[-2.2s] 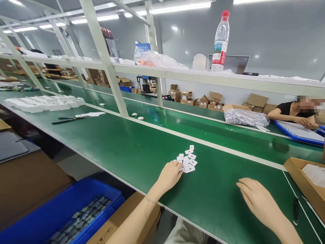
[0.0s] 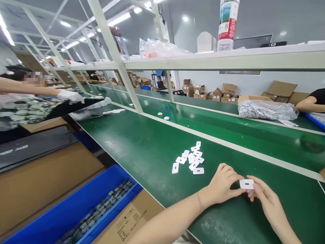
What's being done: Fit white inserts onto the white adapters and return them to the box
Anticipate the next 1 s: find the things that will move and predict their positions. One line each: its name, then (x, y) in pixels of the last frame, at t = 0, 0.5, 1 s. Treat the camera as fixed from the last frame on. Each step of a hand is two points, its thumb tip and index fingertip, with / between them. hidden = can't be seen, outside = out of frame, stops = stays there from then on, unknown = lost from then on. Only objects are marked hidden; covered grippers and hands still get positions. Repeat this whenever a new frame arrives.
right hand: (254, 183)/(247, 178) (248, 193)/(245, 182) (247, 194)/(244, 184)

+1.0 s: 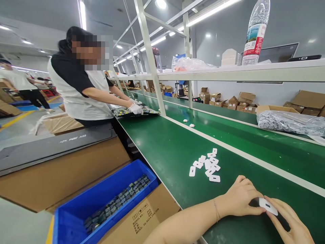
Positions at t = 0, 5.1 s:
left hand: (267, 216)/(263, 199) (167, 138)/(165, 144)

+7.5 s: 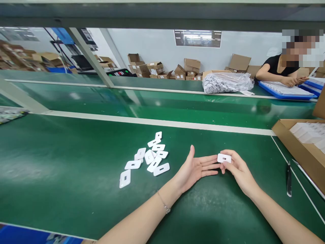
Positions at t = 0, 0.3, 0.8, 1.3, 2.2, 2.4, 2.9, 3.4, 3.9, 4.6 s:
white plastic insert with a slot: (224, 159) (226, 161) (235, 155) (228, 164) (228, 164) (228, 164) hidden hidden hidden hidden
silver craft knife: (310, 181) (310, 181) (310, 181) (310, 181) (300, 183) (294, 159) (247, 160) stops
left hand: (194, 144)/(219, 157) (197, 145)/(222, 160) (194, 143)/(222, 161) (203, 148)/(218, 155) (213, 165)/(217, 163) (212, 164)/(216, 162) (212, 164)/(219, 163) stops
right hand: (223, 159)/(220, 155) (221, 161)/(221, 158) (229, 153)/(228, 153) (265, 159)/(258, 157) (317, 181)/(301, 167) (274, 163)/(273, 154) (228, 157)/(229, 159) (226, 158)/(231, 167) stops

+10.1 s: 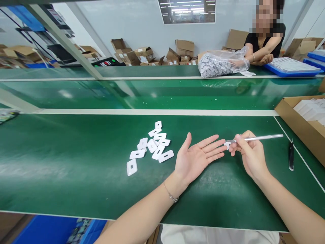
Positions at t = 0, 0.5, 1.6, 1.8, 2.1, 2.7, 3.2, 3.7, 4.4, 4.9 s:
silver craft knife: (254, 139) (256, 139) (252, 137) (249, 138) (248, 139) (246, 141) (243, 142) (247, 140) (250, 141) hidden
left hand: (192, 131)/(218, 135) (191, 130)/(217, 136) (200, 134)/(219, 139) (205, 136)/(220, 141) (218, 147)/(222, 144) (224, 155)/(222, 151) (221, 151)/(220, 151) (213, 138)/(217, 138) (178, 126)/(205, 126) (173, 124)/(205, 123)
right hand: (235, 135)/(240, 144) (234, 136)/(239, 145) (239, 131)/(238, 141) (236, 132)/(235, 142) (234, 134)/(236, 143) (231, 138)/(233, 147) (228, 140)/(230, 148) (235, 134)/(235, 141) (260, 138)/(241, 129) outside/(287, 103)

